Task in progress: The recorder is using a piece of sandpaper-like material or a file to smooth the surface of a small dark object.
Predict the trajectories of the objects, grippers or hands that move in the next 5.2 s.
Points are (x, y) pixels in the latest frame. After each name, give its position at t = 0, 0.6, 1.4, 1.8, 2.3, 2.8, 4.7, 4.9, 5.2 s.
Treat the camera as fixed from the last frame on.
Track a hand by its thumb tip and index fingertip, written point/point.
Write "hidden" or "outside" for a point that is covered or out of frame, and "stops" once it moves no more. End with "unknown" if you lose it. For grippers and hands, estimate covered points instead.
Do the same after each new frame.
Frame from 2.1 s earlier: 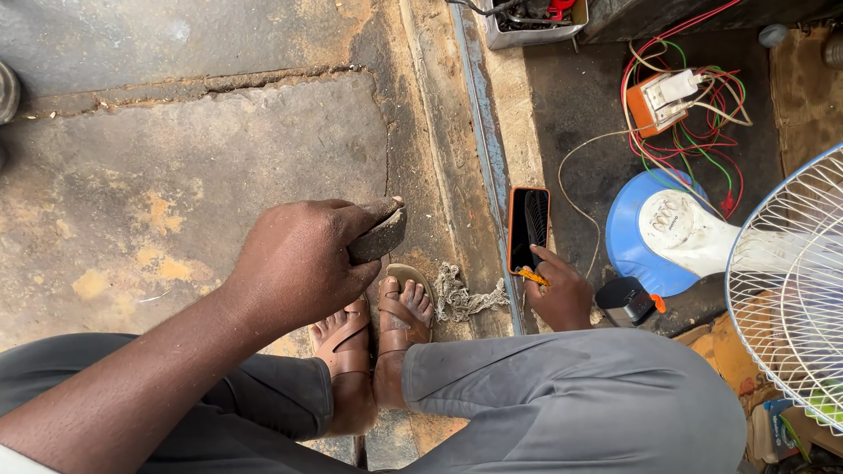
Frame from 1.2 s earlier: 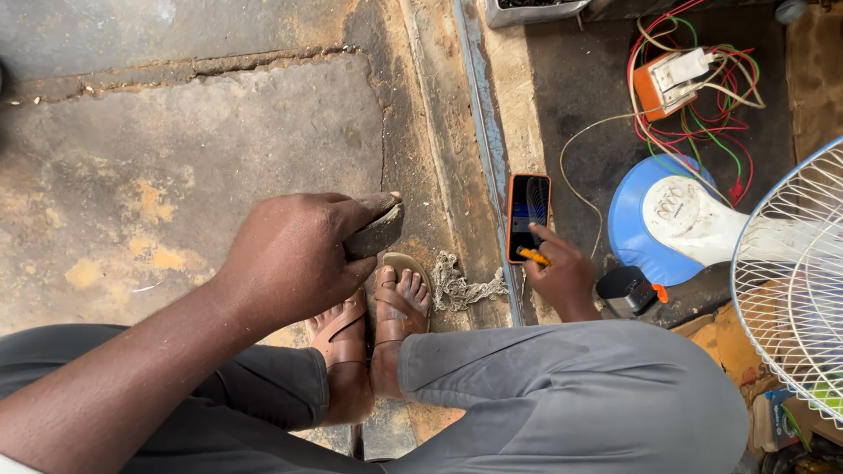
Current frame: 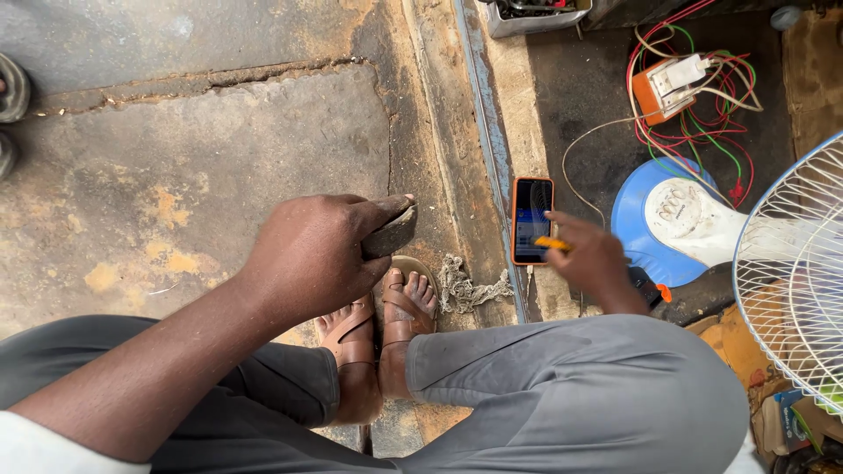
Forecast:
dark curved brake shoe: (391, 232) (444, 216) (441, 223) (448, 220) (444, 220) (451, 226) (450, 234) (460, 232) (460, 223)
yellow hacksaw blade: (551, 244) (613, 246) (477, 283) (492, 273) (491, 276) (511, 251) (485, 289) stops
left hand: (385, 261)/(402, 206) (434, 247)/(456, 186) (442, 249)/(462, 184) (443, 248)/(455, 188) (439, 246)/(452, 185) (443, 256)/(452, 188) unknown
right hand: (552, 250)/(558, 244) (592, 214)/(594, 164) (471, 237)/(484, 172) (478, 232)/(484, 174) (476, 235)/(477, 179) (512, 206)/(506, 180) (483, 208)/(460, 203) (495, 206)/(469, 200) (500, 193)/(473, 191)

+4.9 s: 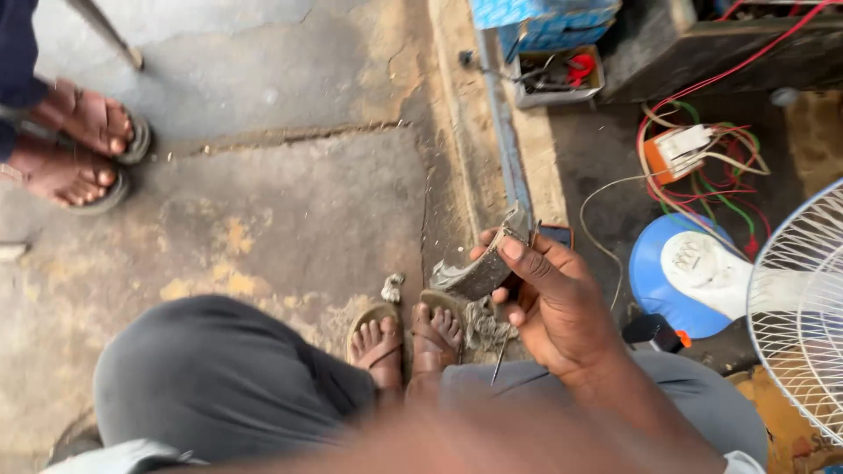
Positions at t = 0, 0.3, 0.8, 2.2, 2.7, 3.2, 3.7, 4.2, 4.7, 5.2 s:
dark curved brake shoe: (485, 270) (485, 260) (464, 238) (458, 246) (448, 250) (440, 245) (450, 264) (442, 266) stops
yellow hacksaw blade: (508, 327) (505, 326) (531, 259) (493, 296) (484, 307) (542, 321) (572, 328) (581, 328) (583, 294) (561, 324)
left hand: outside/(457, 362) (489, 301)/(481, 202) (464, 265)/(468, 230) (453, 263)/(464, 225) (452, 263)/(454, 234) (432, 266)/(444, 222) (438, 288)/(448, 241) (432, 288)/(441, 247) (429, 291)/(440, 252) (431, 282)/(438, 247)
right hand: (516, 247)/(494, 243) (520, 236)/(496, 236) (523, 225)/(522, 191) (478, 240)/(480, 208) (475, 248)/(475, 220) (624, 270)/(617, 254) (573, 334)/(567, 310) (579, 329)/(573, 305) (584, 299)/(577, 281) (565, 329)/(557, 305)

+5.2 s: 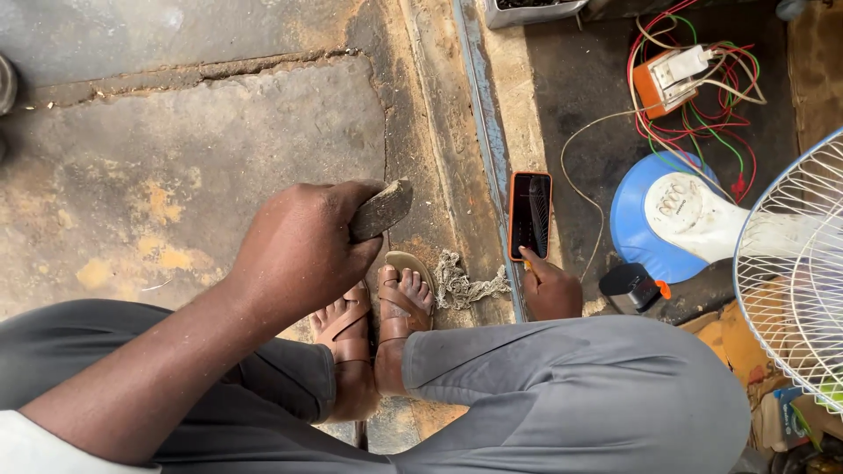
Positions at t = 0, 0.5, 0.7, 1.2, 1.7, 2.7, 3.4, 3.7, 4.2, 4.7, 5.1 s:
dark curved brake shoe: (382, 211) (387, 209) (401, 199) (414, 186) (420, 203) (433, 212) stops
yellow hacksaw blade: (528, 266) (575, 247) (603, 235) (505, 222) (463, 281) (474, 274) (475, 290) stops
left hand: (372, 235)/(380, 192) (377, 240)/(384, 192) (394, 236)/(402, 173) (413, 224)/(416, 145) (414, 226)/(427, 169) (421, 236)/(433, 179) (425, 238)/(436, 189) (423, 242)/(436, 181) (421, 243)/(437, 185) (425, 239)/(432, 193) (424, 236)/(434, 187)
right hand: (532, 270)/(525, 246) (581, 249)/(561, 248) (624, 216)/(602, 219) (492, 190)/(495, 142) (450, 214)/(460, 158) (460, 214)/(462, 160) (462, 224)/(465, 180) (460, 225)/(461, 182) (457, 222)/(464, 176) stops

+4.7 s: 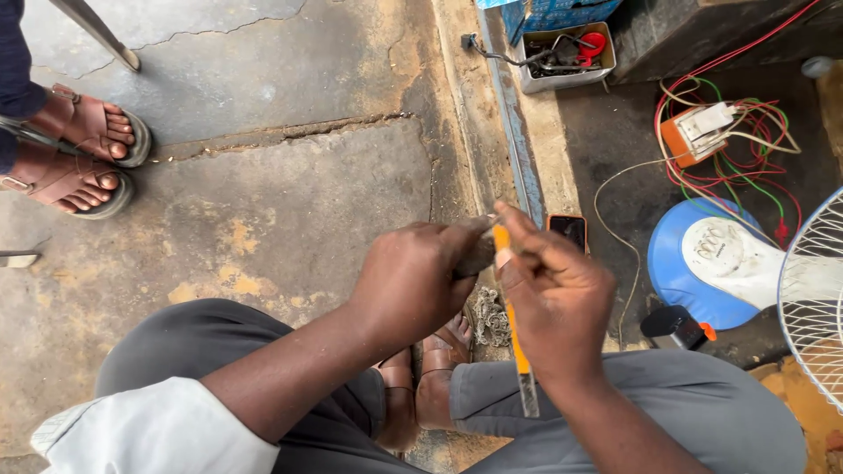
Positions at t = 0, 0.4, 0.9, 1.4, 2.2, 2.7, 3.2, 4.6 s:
left hand: (471, 273)/(479, 233) (471, 270)/(480, 227) (472, 274)/(482, 225) (468, 271)/(478, 223) (466, 273)/(477, 218) (463, 272)/(478, 214) (461, 274)/(473, 214) (457, 271)/(469, 225)

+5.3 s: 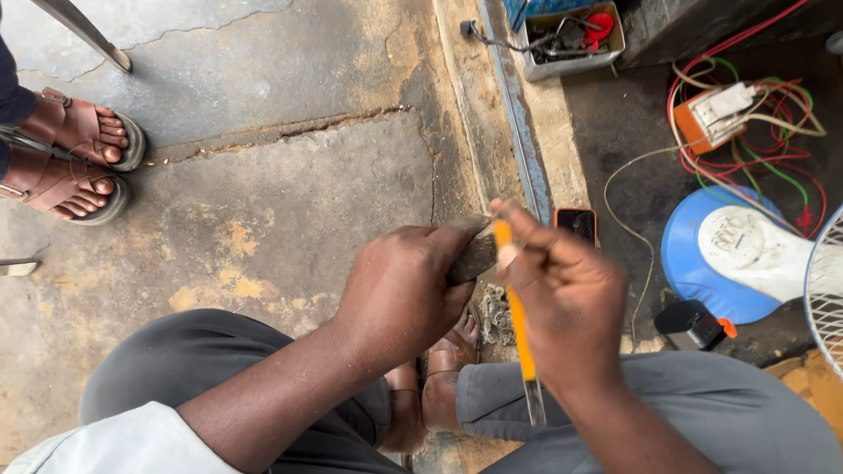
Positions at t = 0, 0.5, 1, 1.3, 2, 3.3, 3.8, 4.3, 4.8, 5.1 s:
dark curved brake shoe: (474, 257) (469, 258) (466, 259) (466, 259) (470, 240) (467, 250) stops
yellow hacksaw blade: (519, 319) (515, 321) (512, 316) (498, 259) (506, 298) (509, 315) (508, 311) (502, 315) (499, 317) (506, 312)
left hand: (463, 282)/(476, 224) (462, 281)/(468, 239) (461, 279)/(465, 240) (458, 278)/(460, 250) (459, 264)/(473, 209) (460, 272)/(473, 225) (455, 269)/(465, 231) (454, 271)/(464, 228) (453, 266)/(460, 238) (458, 270)/(463, 236)
right hand: (505, 256)/(508, 215) (497, 255)/(502, 210) (493, 253)/(496, 211) (492, 255)/(491, 212) (494, 265)/(521, 189) (493, 259)/(499, 217) (492, 253)/(496, 208) (489, 258)/(497, 212) (488, 260)/(490, 217) (488, 253)/(496, 209)

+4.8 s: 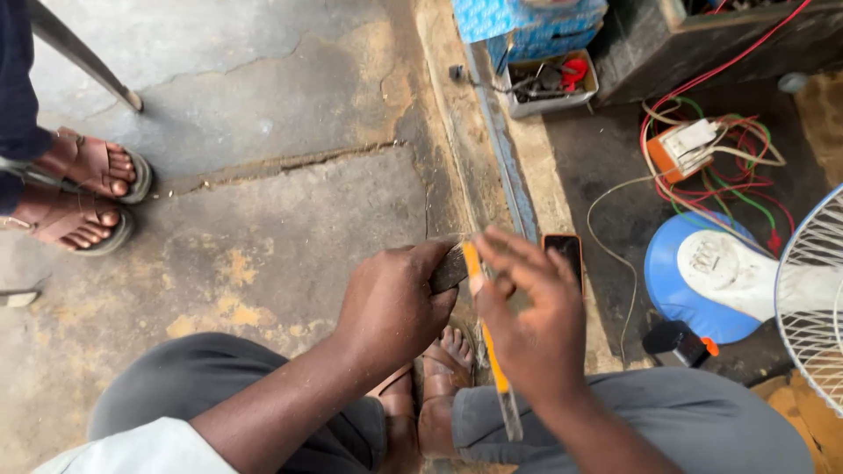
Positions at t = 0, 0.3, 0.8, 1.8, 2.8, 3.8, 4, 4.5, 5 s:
yellow hacksaw blade: (490, 336) (496, 330) (492, 338) (490, 342) (501, 327) (501, 315) (493, 331) stops
left hand: (446, 288)/(452, 262) (450, 292)/(454, 260) (451, 295)/(457, 262) (447, 287)/(454, 261) (448, 293)/(450, 265) (460, 294)/(461, 270) (454, 291)/(448, 281) (455, 289)/(454, 276) (457, 290)/(452, 275)
right hand: (478, 281)/(479, 242) (478, 275)/(484, 234) (483, 281)/(488, 239) (481, 293)/(482, 247) (488, 281)/(488, 233) (489, 271)/(493, 227) (481, 280)/(484, 237) stops

